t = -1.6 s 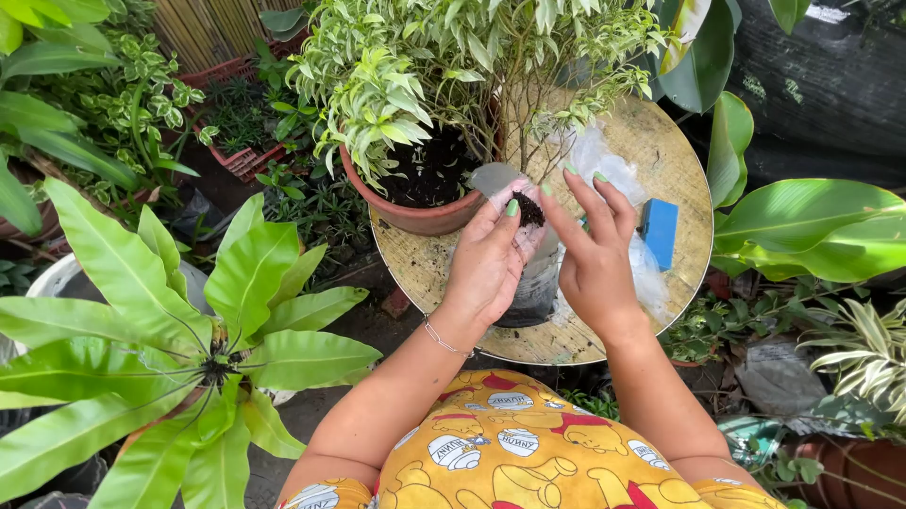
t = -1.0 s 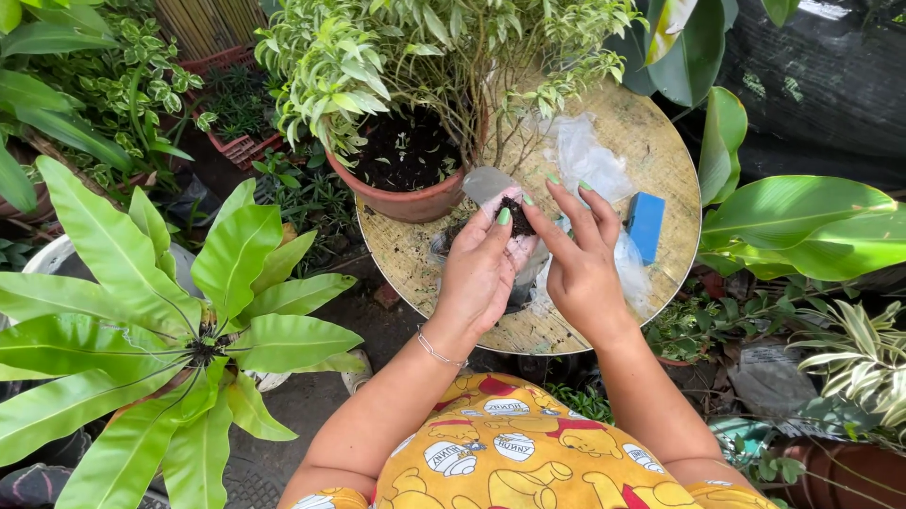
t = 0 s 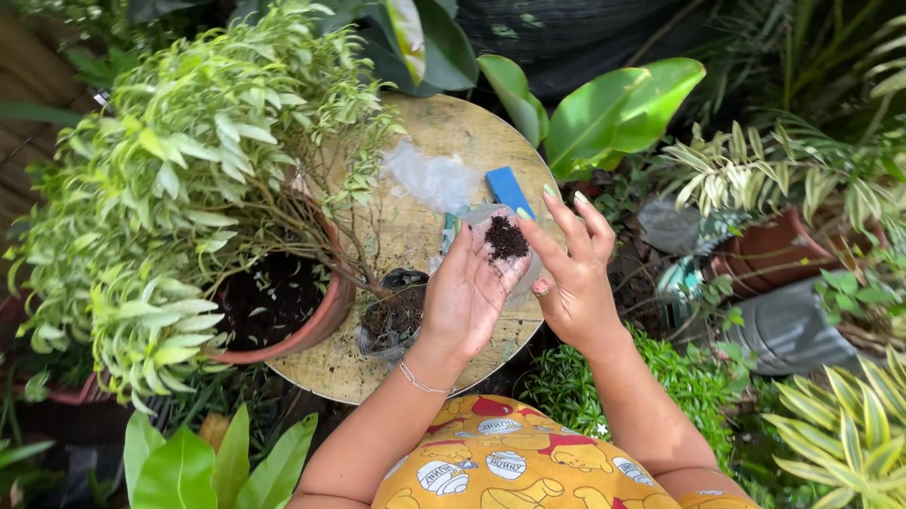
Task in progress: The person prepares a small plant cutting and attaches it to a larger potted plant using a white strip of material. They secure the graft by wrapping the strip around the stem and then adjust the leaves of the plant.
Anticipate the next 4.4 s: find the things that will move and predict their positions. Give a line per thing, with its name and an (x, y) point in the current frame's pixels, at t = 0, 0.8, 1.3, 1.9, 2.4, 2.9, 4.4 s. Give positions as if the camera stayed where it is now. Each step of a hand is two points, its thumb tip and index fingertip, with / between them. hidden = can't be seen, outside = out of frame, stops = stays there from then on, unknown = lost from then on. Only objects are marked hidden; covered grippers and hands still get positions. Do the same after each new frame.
clear plastic wrap with soil: (501, 238) (461, 260) (361, 263) (290, 289) (280, 302) (280, 279) (289, 249)
small leafy variegated branch: (153, 336) (153, 336) (153, 336) (153, 336) (153, 336) (153, 336) (152, 277)
left hand: (459, 226)/(502, 211) (416, 242)/(475, 235) (304, 257)/(367, 236) (233, 296)/(293, 256) (240, 313)/(288, 274) (224, 288)/(259, 257) (237, 243)/(241, 235)
right hand: (529, 277)/(521, 224) (477, 300)/(476, 258) (368, 295)/(361, 244) (301, 322)/(277, 272) (304, 335)/(272, 294) (317, 271)/(306, 238) (296, 233)/(287, 223)

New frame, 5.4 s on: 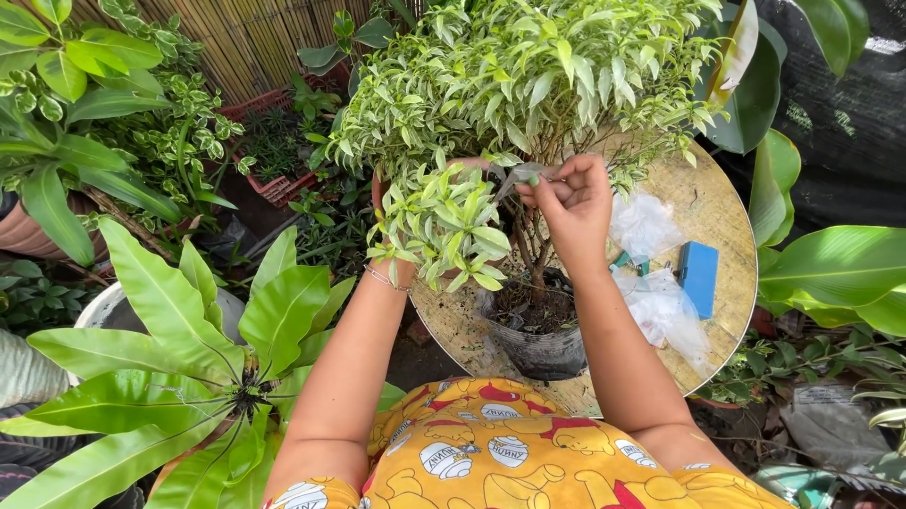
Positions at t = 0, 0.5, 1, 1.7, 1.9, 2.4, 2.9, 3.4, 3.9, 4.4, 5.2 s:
clear plastic wrap with soil: (515, 178) (473, 176) (484, 186) (490, 181) (488, 177) (483, 179) (486, 184) (493, 177) (491, 180) (476, 185) (480, 195)
small leafy variegated branch: (442, 223) (454, 258) (458, 261) (446, 225) (435, 206) (421, 194) (433, 198) (432, 192) (418, 188) (388, 163) (389, 157)
left hand: (392, 167)/(479, 164) (442, 165)/(476, 171) (465, 208)/(483, 195) (441, 192)/(442, 168) (445, 188)/(449, 170) (445, 182)/(445, 161) (466, 201)/(467, 173) (450, 206)/(449, 202) (467, 194)/(463, 195) (463, 169)/(465, 188) (467, 172)/(472, 183)
right hand: (540, 180)/(558, 170) (518, 198)/(506, 178) (499, 194)/(497, 179) (500, 196)/(497, 188) (503, 196)/(498, 186) (517, 184)/(516, 179) (512, 188)/(507, 184) (515, 178)/(508, 174) (512, 175)/(508, 169) (514, 174)/(511, 170) (490, 226)/(487, 217)

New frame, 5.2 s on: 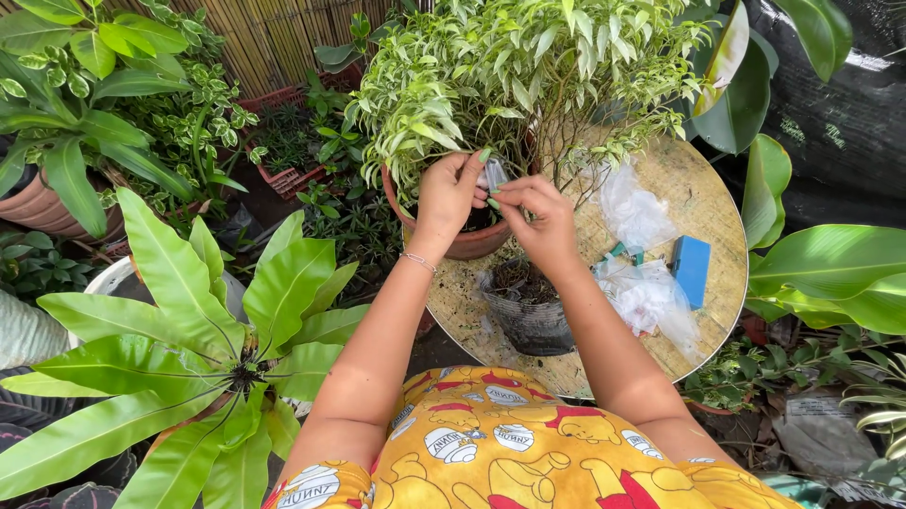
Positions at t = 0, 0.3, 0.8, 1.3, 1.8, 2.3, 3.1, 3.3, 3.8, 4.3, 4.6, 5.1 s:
clear plastic wrap with soil: (493, 177) (486, 182) (486, 177) (493, 180) (492, 181) (496, 184) hidden hidden hidden (487, 201) (496, 187) (508, 193)
small leafy variegated branch: (413, 116) (408, 118) (405, 152) (423, 185) (425, 184) (433, 182) (457, 184) (460, 194) (464, 215) (443, 269) (429, 242) (476, 267)
left hand: (481, 155)/(485, 167) (479, 158)/(477, 175) (475, 179)/(474, 189) (479, 194)/(480, 186) (481, 198)/(487, 190) (477, 200)/(481, 183) (467, 187)/(463, 160) (449, 168)/(457, 151) (461, 164)/(474, 166) (484, 183)/(488, 183) (486, 187)/(495, 174) (505, 176)/(506, 159)
right hand: (501, 206)/(499, 196) (493, 212)/(490, 202) (499, 196)/(498, 188) (498, 205)/(498, 197) (498, 196)/(500, 183) (509, 191)/(506, 182) (521, 196)/(517, 186) (515, 202)/(516, 190) (513, 197)/(515, 194) (499, 225)/(492, 216) (503, 215)/(499, 206) (511, 207)/(520, 196)

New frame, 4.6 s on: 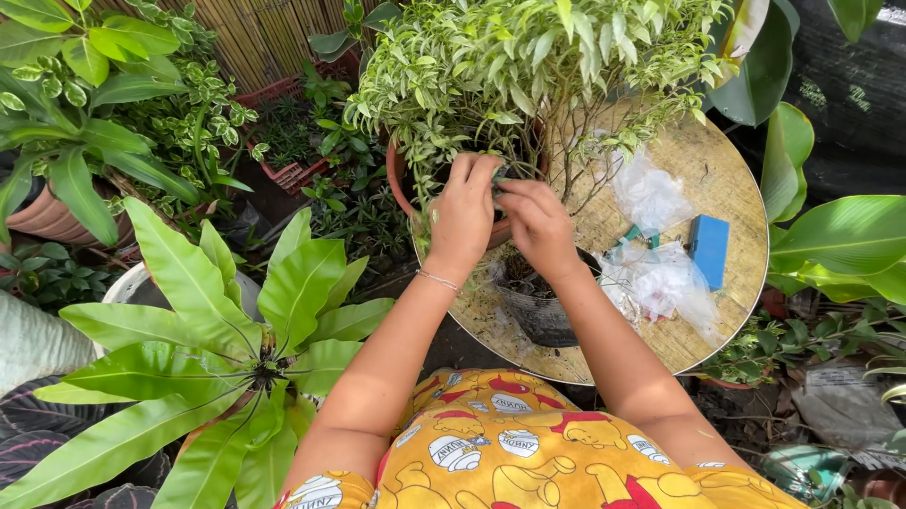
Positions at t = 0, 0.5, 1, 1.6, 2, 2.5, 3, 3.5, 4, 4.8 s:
clear plastic wrap with soil: (498, 178) (511, 183) (515, 181) (523, 181) (525, 177) (515, 177) (514, 171) (509, 173) stops
small leafy variegated branch: (432, 240) (482, 262) (480, 261) (464, 267) (470, 259) (468, 254) (467, 254) (450, 248) (460, 257) (471, 261)
left hand: (487, 178)/(496, 164) (507, 166)/(507, 148) (510, 168)/(513, 166) (511, 188)/(518, 175) (522, 187)/(516, 181) (511, 176)/(506, 170) (508, 172)/(502, 170) (498, 180)/(490, 169) (495, 177)/(490, 170) (500, 171)/(494, 167)
right hand: (507, 206)/(502, 197) (515, 197)/(524, 184) (524, 190)/(526, 175) (536, 181)/(543, 167) (531, 179)/(540, 157) (516, 188)/(523, 181) (522, 175)/(523, 171) (516, 174)/(521, 167) (511, 167)/(515, 161) (514, 184)/(513, 164)

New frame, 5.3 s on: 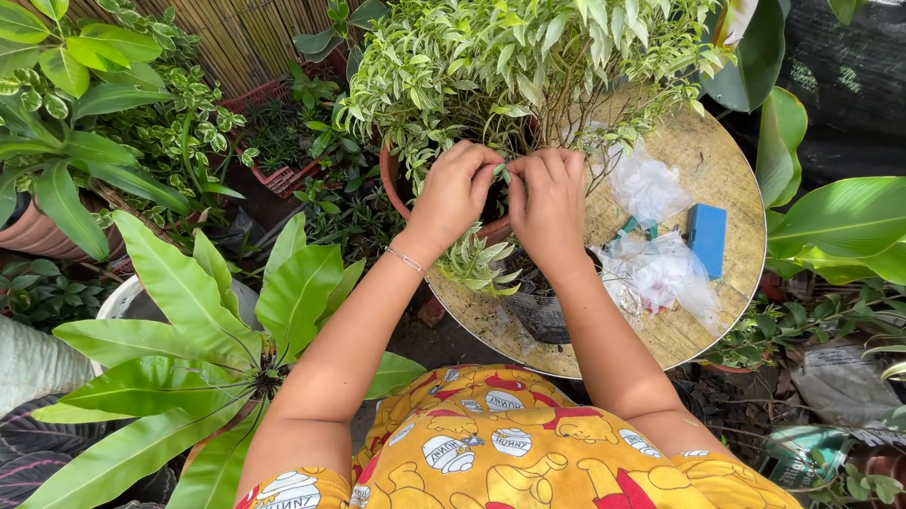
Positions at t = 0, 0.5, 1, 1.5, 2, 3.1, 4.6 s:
clear plastic wrap with soil: (503, 170) (508, 172) (505, 175) (508, 191) (501, 189) (562, 224) hidden
small leafy variegated branch: (476, 263) (483, 262) (498, 262) (501, 276) (494, 272) (551, 314) (572, 332)
left hand: (492, 168)/(495, 161) (498, 171)/(498, 167) (498, 180)/(497, 181) (499, 193)/(497, 191) (484, 185)/(483, 181) (553, 228)/(556, 222) (563, 242)/(581, 243)
right hand: (512, 180)/(516, 169) (519, 177)/(518, 167) (523, 195)/(514, 179) (519, 200)/(521, 186) (523, 205)/(521, 193) (569, 244)/(573, 236) (591, 275)/(593, 273)

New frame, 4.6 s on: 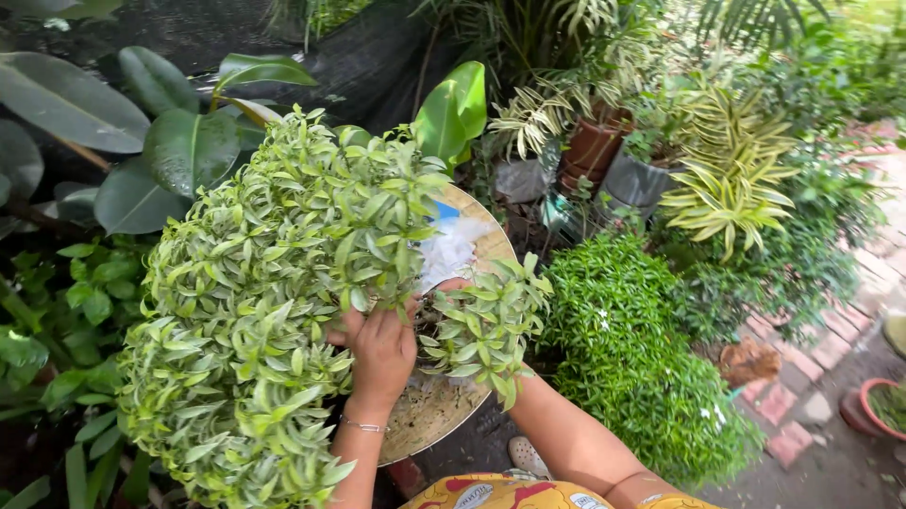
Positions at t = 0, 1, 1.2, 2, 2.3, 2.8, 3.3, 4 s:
small leafy variegated branch: (490, 328) (478, 359) (494, 339) (476, 332) (439, 318) (387, 292) (388, 276) (386, 341)
left hand: (408, 314)/(415, 299) (402, 334)/(394, 310) (404, 338)/(404, 328) (397, 325)/(397, 307) (367, 318)/(364, 298) (342, 314)/(321, 302) (352, 285)/(343, 285) (310, 318)/(326, 312)
right hand: (432, 302)/(430, 300) (434, 316)/(435, 314) (443, 307)/(442, 306) (436, 308)/(426, 302) (438, 316)/(428, 312) (349, 277)/(341, 276) (344, 253)/(328, 263) (402, 306)/(385, 293)

